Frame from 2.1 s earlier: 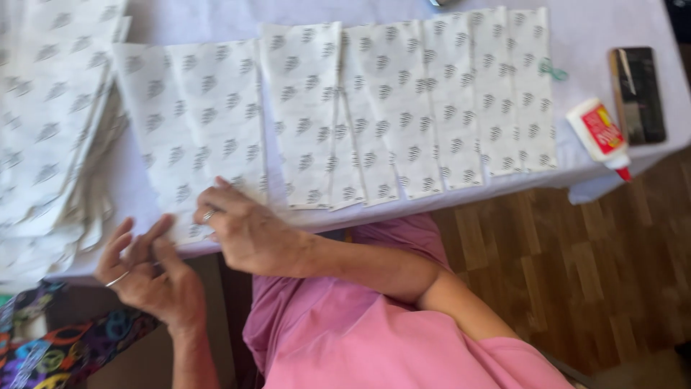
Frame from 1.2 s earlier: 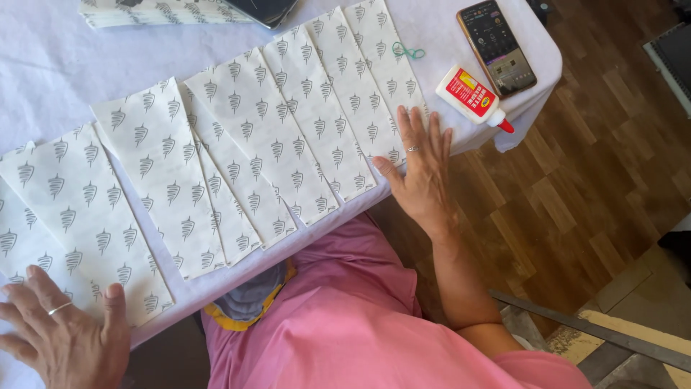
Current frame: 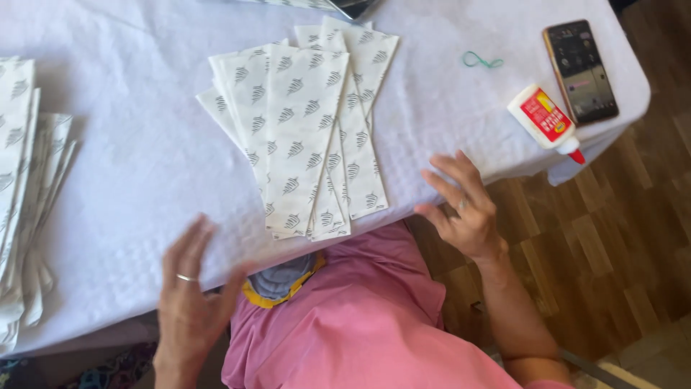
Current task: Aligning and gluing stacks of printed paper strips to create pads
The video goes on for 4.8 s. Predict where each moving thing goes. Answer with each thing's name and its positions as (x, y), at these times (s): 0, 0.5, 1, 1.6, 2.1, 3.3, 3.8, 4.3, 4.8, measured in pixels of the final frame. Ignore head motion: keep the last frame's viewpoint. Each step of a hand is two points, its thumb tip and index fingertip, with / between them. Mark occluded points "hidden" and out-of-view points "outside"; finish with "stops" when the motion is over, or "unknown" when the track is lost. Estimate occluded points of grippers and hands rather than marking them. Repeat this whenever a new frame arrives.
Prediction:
stack of printed paper strips: (304, 132) (304, 132) (304, 132) (304, 134) (277, 152) (302, 127) (296, 126) (291, 127) (284, 119)
left hand: (247, 267)/(210, 227) (249, 263)/(246, 251) (198, 278)/(194, 289) (267, 170)/(218, 133) (234, 281)/(211, 237) (256, 295)/(252, 293) (236, 203)/(226, 180) (246, 193)/(239, 171) (269, 204)/(244, 182)
right hand: (415, 207)/(426, 175) (427, 197)/(425, 186) (462, 179)/(459, 186) (341, 118)/(374, 91) (328, 220)/(326, 185) (305, 266)/(307, 259) (319, 110)/(350, 107) (279, 133)/(307, 89) (288, 160)/(279, 106)

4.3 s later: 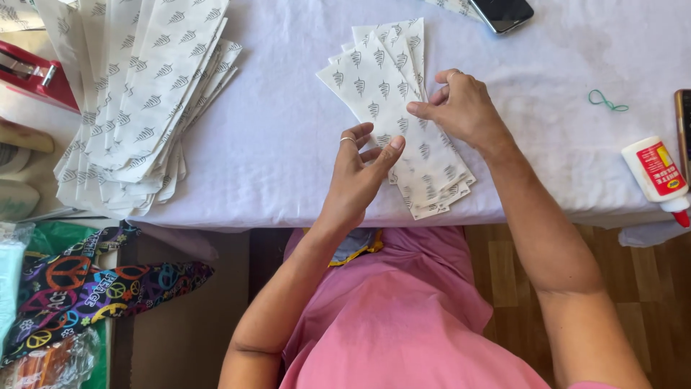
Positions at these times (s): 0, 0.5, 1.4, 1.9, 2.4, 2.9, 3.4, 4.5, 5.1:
stack of printed paper strips: (397, 113) (396, 104) (359, 117) (363, 119) (395, 150) (391, 165) (384, 171) stops
left hand: (397, 140)/(373, 128) (403, 159)/(372, 139) (372, 147)/(349, 140) (372, 151)/(350, 141) (330, 157)/(266, 119) (353, 163)/(324, 113) (357, 163)/(327, 118) (357, 161)/(331, 121) (358, 162)/(332, 122)
right hand: (407, 109)/(439, 79) (411, 134)/(422, 84) (439, 128)/(447, 126) (446, 160)/(485, 92) (454, 166)/(474, 154) (473, 179)/(507, 130) (504, 158)/(508, 156) (505, 154)/(505, 152) (515, 147)/(513, 148)

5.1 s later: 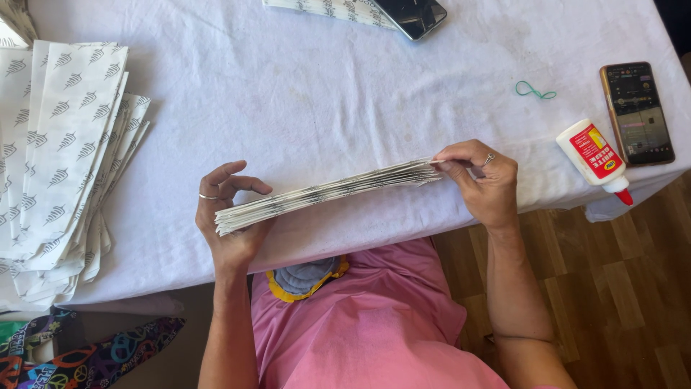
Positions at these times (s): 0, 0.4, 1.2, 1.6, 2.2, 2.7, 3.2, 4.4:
stack of printed paper strips: (329, 191) (326, 192) (326, 191) (323, 189) (324, 186) (322, 185) (328, 196) (405, 349)
left hand: (281, 202)/(240, 168) (281, 201)/(241, 168) (280, 202)/(240, 168) (281, 201)/(240, 167) (287, 202)/(241, 167) (284, 199)/(249, 170) (286, 205)/(252, 178) (394, 384)/(387, 372)
right hand: (440, 157)/(437, 159) (441, 168)/(439, 166) (444, 169)/(442, 169) (438, 163)/(439, 164) (436, 159)/(437, 158) (409, 178)/(419, 135) (419, 188)/(423, 179) (416, 364)/(406, 354)

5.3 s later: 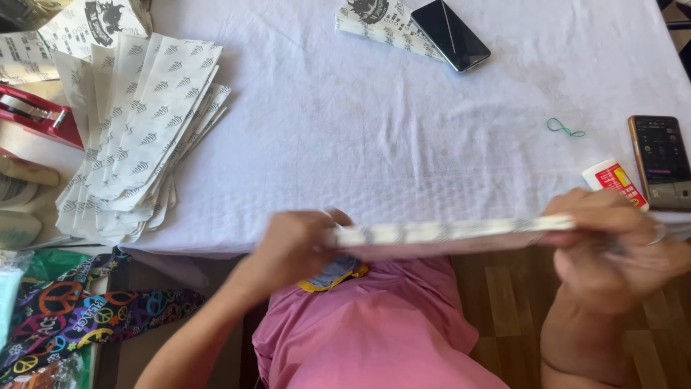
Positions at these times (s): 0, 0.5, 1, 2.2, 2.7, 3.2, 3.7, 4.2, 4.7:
stack of printed paper strips: (448, 234) (385, 190) (376, 9) (397, 14) (385, 35) (385, 35) (385, 35) hidden hidden
black smartphone with silver edge: (450, 36) (450, 36) (444, 13) (440, 18) (438, 33) (438, 33) (438, 33) hidden hidden
large loose pile of printed paper strips: (140, 135) (140, 135) (140, 135) (140, 135) (149, 129) (179, 157) (193, 158) (219, 150) (219, 150)
tapered printed paper strip: hidden hidden hidden hidden hidden (358, 110) (379, 139) (404, 139) (414, 144)
left hand: (338, 248)/(329, 246) (321, 195)/(322, 161) (300, 35)/(286, 4) (345, 9)/outside (137, 124)/(132, 99) (328, 161)/(296, 139) (355, 183)/(341, 152) (413, 237)/(413, 225) (417, 227)/(414, 224)
right hand: (556, 241)/(571, 217) (445, 204)/(442, 180) (445, 64)/(462, 23) (454, 60)/(472, 15) (485, 160)/(483, 129) (343, 235)/(334, 202) (363, 240)/(362, 198) (414, 234)/(416, 219) (421, 226)/(424, 224)

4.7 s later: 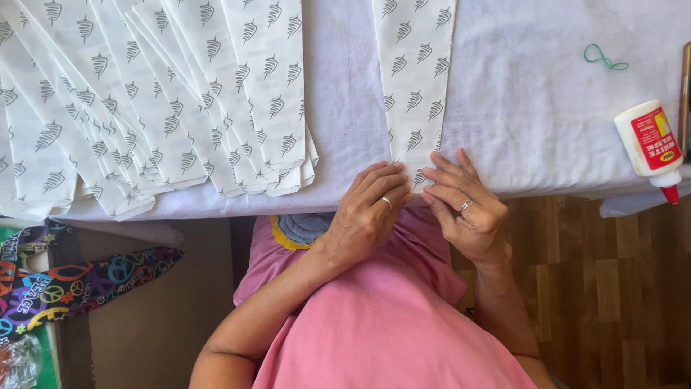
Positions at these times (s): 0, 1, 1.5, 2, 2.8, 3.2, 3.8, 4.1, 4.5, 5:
large loose pile of printed paper strips: (135, 108) (135, 108) (135, 108) (135, 108) (135, 108) (135, 108) (135, 108) (135, 108) (135, 108) (253, 92)
tapered printed paper strip: (416, 84) (440, 83) (549, 70) (549, 89) (549, 89) (549, 89) (569, 73) (565, 84) stops
tapered printed paper strip: (268, 78) (271, 63) (412, 66) (415, 89) (421, 77) (423, 77) (496, 67) (503, 70) (507, 70) (511, 87)
left hand: (414, 193)/(410, 189) (322, 157)/(338, 131) (429, 169)/(428, 137) (410, 197)/(408, 183) (414, 187)/(413, 182) (403, 187)/(417, 174) (483, 176)/(503, 155) (489, 174)/(508, 155) (496, 174)/(515, 158) (301, 149)/(300, 98)
right hand: (419, 192)/(423, 190) (443, 183)/(440, 162) (489, 173)/(490, 155) (416, 195)/(421, 182) (425, 183)/(434, 183) (444, 182)/(437, 178) (561, 159)/(566, 141) (570, 160)/(573, 142) (571, 160)/(573, 143) (576, 164)/(587, 145)

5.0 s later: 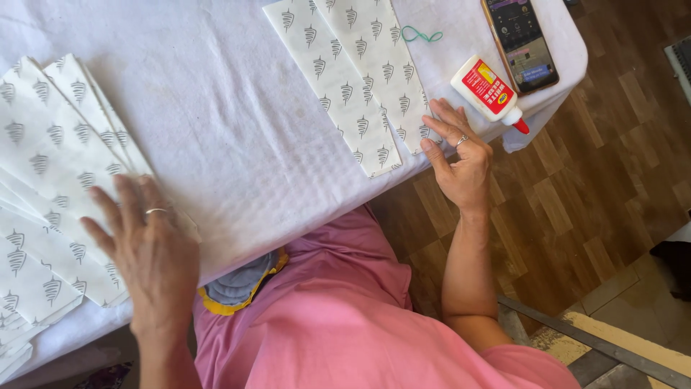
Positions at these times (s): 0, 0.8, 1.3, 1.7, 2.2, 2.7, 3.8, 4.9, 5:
large loose pile of printed paper strips: (70, 200) outside stops
tapered printed paper strip: hidden (249, 124) (256, 133) (259, 130) (259, 132) (263, 121) (299, 102) stops
tapered printed paper strip: hidden (223, 120) (196, 139) (192, 134) (192, 134) (192, 134) (192, 134) (205, 127) (219, 122)
tapered printed paper strip: hidden (180, 123) (128, 151) (136, 153) stops
left hand: (167, 225)/(144, 178) (264, 187)/(235, 159) (232, 207)/(227, 179) (303, 227)/(295, 219) (297, 217)/(291, 214) (300, 215)/(307, 194) (331, 197)/(343, 176) (271, 199)/(264, 171) (283, 197)/(279, 170)
right hand: (425, 137)/(425, 119) (290, 227)/(278, 200) (297, 228)/(287, 201) (304, 223)/(302, 214) (302, 214)/(310, 211) (364, 176)/(353, 163) (387, 169)/(397, 141) (335, 196)/(324, 184) (338, 195)/(328, 185)

